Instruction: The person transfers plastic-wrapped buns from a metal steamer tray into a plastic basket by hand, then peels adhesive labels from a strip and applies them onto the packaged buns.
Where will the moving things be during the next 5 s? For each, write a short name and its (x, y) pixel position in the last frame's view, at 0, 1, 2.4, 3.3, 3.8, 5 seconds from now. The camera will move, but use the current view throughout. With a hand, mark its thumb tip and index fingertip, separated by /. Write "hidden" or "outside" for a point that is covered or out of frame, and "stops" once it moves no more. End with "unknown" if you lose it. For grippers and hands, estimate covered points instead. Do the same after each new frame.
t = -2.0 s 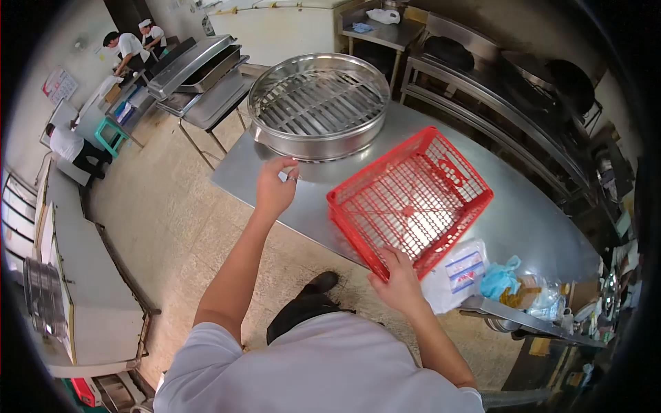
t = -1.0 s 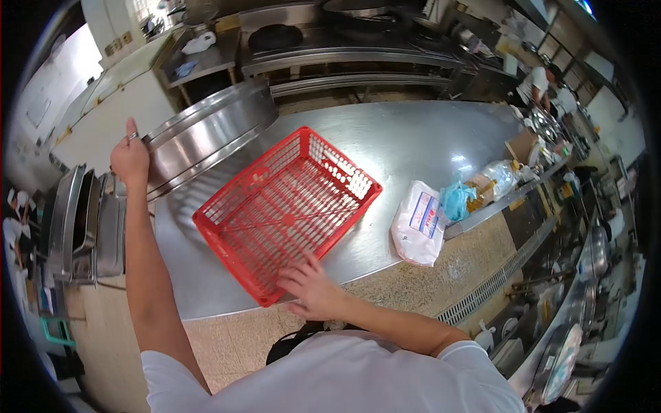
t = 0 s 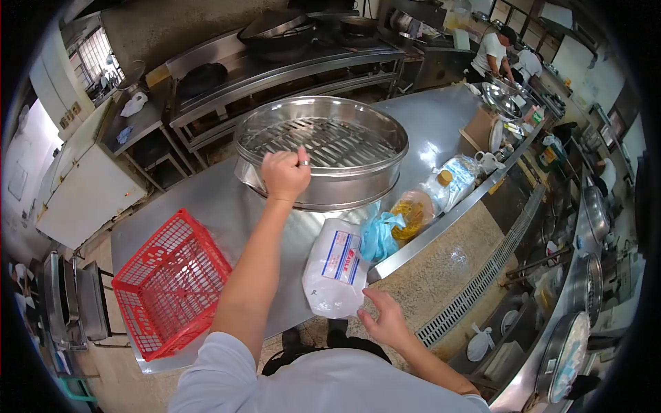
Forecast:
red plastic basket: (174, 287) (147, 301) hidden hidden hidden hidden
empty metal steamer tray: (321, 148) (342, 145) (342, 145) hidden hidden hidden
blue label strip: hidden hidden (566, 373) (566, 373) (577, 368) (591, 293)
left hand: (304, 149)/(301, 164) (193, 328)/(186, 317) (494, 370)/(497, 363) (562, 328)/(561, 328) (584, 325)/(587, 325) (597, 290)/(600, 284)
right hand: (361, 312)/(366, 292) (245, 327)/(236, 307) (509, 375)/(507, 374) (561, 376)/(566, 383) (574, 376)/(573, 377) (577, 359)/(576, 368)

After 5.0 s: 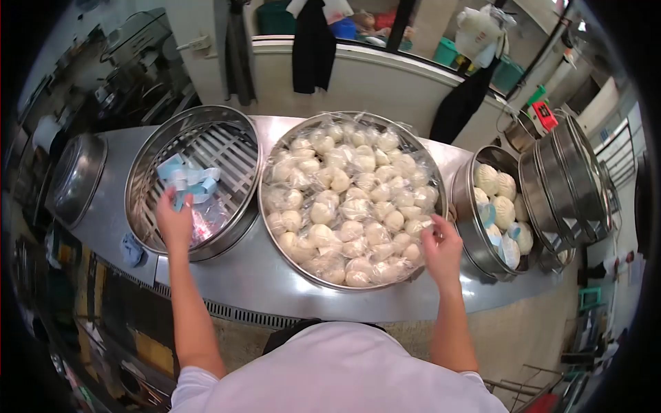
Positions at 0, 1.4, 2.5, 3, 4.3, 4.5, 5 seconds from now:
metal steamer tray of wrapped buns: (352, 200) (374, 253) (384, 296) (428, 316) outside outside outside
left hand: (189, 196)/(172, 188) (264, 256)/(267, 247) (319, 247)/(322, 240) (344, 261)/(361, 239) (554, 378)/(551, 380) (547, 398)/(544, 401) outside
right hand: (423, 234)/(434, 216) (467, 283)/(465, 281) (447, 339)/(451, 332) (481, 365)/(485, 356) outside unknown

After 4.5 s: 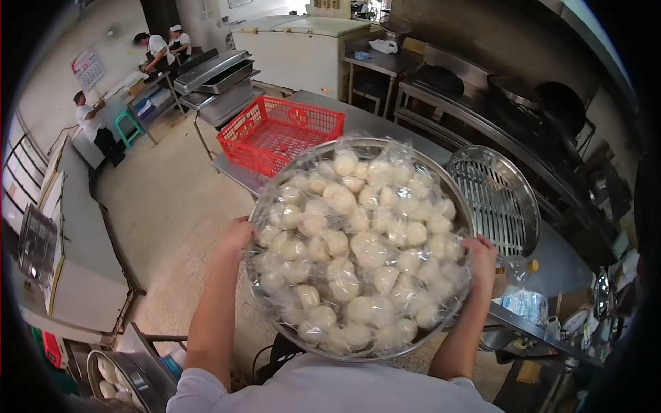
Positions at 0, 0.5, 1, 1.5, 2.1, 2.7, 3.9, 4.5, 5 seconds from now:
red plastic basket: (279, 134) (279, 134) (282, 137) (266, 130) (263, 135) (262, 141) stops
metal steamer tray of wrapped buns: (360, 248) (375, 252) (383, 242) (373, 195) (366, 165) (358, 147) stops
plastic-wrapped bun pack: hidden hidden hidden hidden hidden (309, 138) (244, 119) (220, 153) (217, 151)
left hand: (256, 233)/(263, 223) (296, 201)/(300, 202) (290, 166)/(288, 156) (260, 150)/(261, 145) (269, 155)/(269, 148) (258, 133)/(262, 121) (248, 119)/(255, 117) (204, 132)/(204, 134) (206, 127)/(210, 131)
right hand: (469, 240)/(472, 236) (480, 265)/(475, 267) (472, 264)/(473, 265) (431, 216)/(428, 219) (420, 156)/(426, 157) (315, 119)/(316, 120) (236, 117)/(239, 101) (216, 146)/(219, 148) (210, 151)/(217, 150)

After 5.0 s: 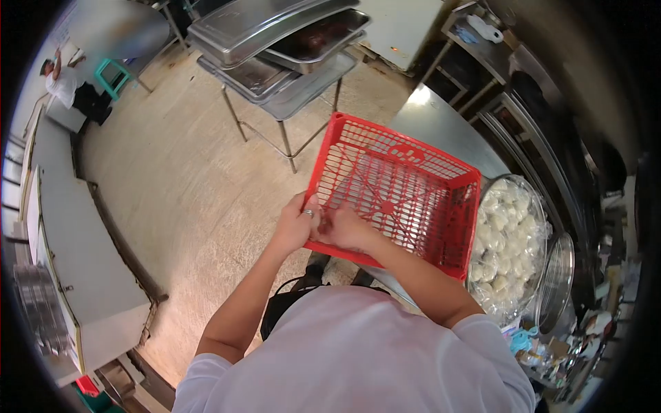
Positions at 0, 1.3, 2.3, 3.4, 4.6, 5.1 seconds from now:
plastic-wrapped bun pack: hidden (474, 255) (337, 204) (328, 203) (338, 203) (338, 203)
plastic-wrapped bun pack: hidden hidden hidden hidden (446, 237) (382, 240)
left hand: (315, 197)/(315, 195) (473, 274)/(481, 245) (307, 200)/(295, 184) (318, 197)/(314, 186) (461, 270)/(470, 243) (393, 226)/(401, 216)
right hand: (319, 234)/(325, 222) (519, 258)/(523, 233) (330, 198)/(335, 182) (336, 200)/(337, 188) (513, 242)/(512, 212) (383, 261)/(394, 218)

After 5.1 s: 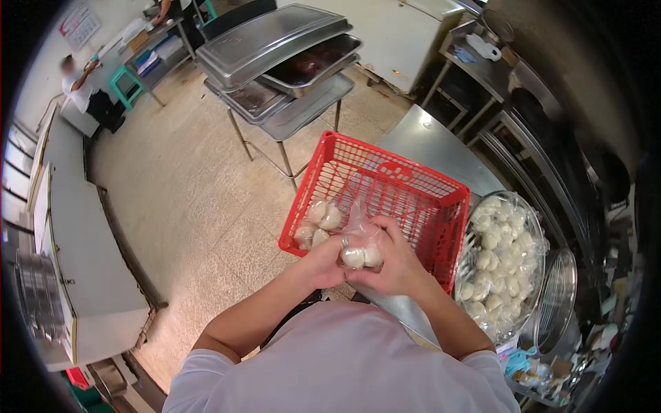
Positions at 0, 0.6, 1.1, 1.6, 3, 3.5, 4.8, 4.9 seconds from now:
plastic-wrapped bun pack: (362, 252) (324, 199) (324, 199) (329, 195) stops
plastic-wrapped bun pack: hidden hidden hidden hidden (350, 185) (330, 173) (336, 171) (336, 171)
plastic-wrapped bun pack: hidden hidden hidden hidden hidden hidden (501, 286) (484, 288)
left hand: (364, 235)/(376, 228) (315, 217)/(296, 185) (315, 219)/(299, 183) (368, 222)/(366, 186) (318, 193)/(305, 176) (310, 210)/(297, 177) (459, 286)/(484, 241) (460, 306)/(484, 263)
right hand: (354, 269)/(363, 227) (319, 182)/(327, 187) (324, 186)/(332, 186) (468, 225)/(480, 211) (349, 194)/(363, 173) (326, 170)/(333, 162) (507, 262)/(502, 264) (501, 263)/(494, 269)

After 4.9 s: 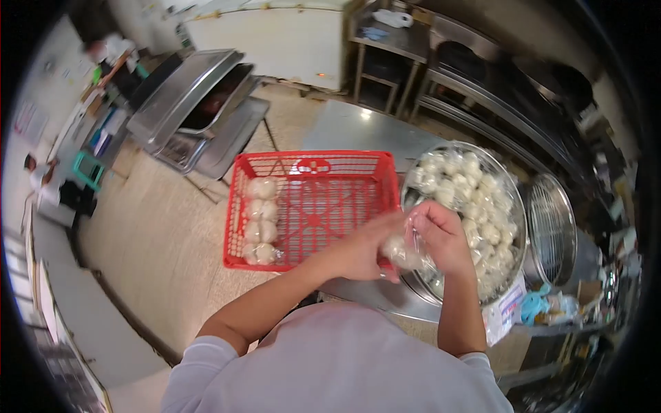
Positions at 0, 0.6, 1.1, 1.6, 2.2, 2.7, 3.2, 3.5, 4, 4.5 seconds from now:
plastic-wrapped bun pack: (403, 249) (287, 234) (259, 229) (290, 251) (281, 251) (284, 252) (287, 253) (287, 253) (287, 253) hidden
plastic-wrapped bun pack: hidden hidden hidden hidden (427, 257) (427, 257) (434, 263) (417, 265) (347, 246) (289, 229)
left hand: (397, 275)/(408, 223) (301, 255)/(290, 223) (266, 225)/(276, 215) (246, 227)/(224, 200) (250, 225)/(238, 198) (321, 236)/(315, 225) (379, 261)/(379, 240) (418, 293)/(433, 234) (354, 277)/(350, 227) (295, 241)/(285, 213)
right hand: (415, 216)/(410, 225) (282, 205)/(271, 209) (245, 241)/(240, 213) (284, 251)/(290, 237) (289, 252)/(291, 239) (442, 259)/(460, 248) (446, 266)/(447, 265) (440, 248)/(434, 252) (346, 215)/(335, 216) (279, 214)/(277, 198)

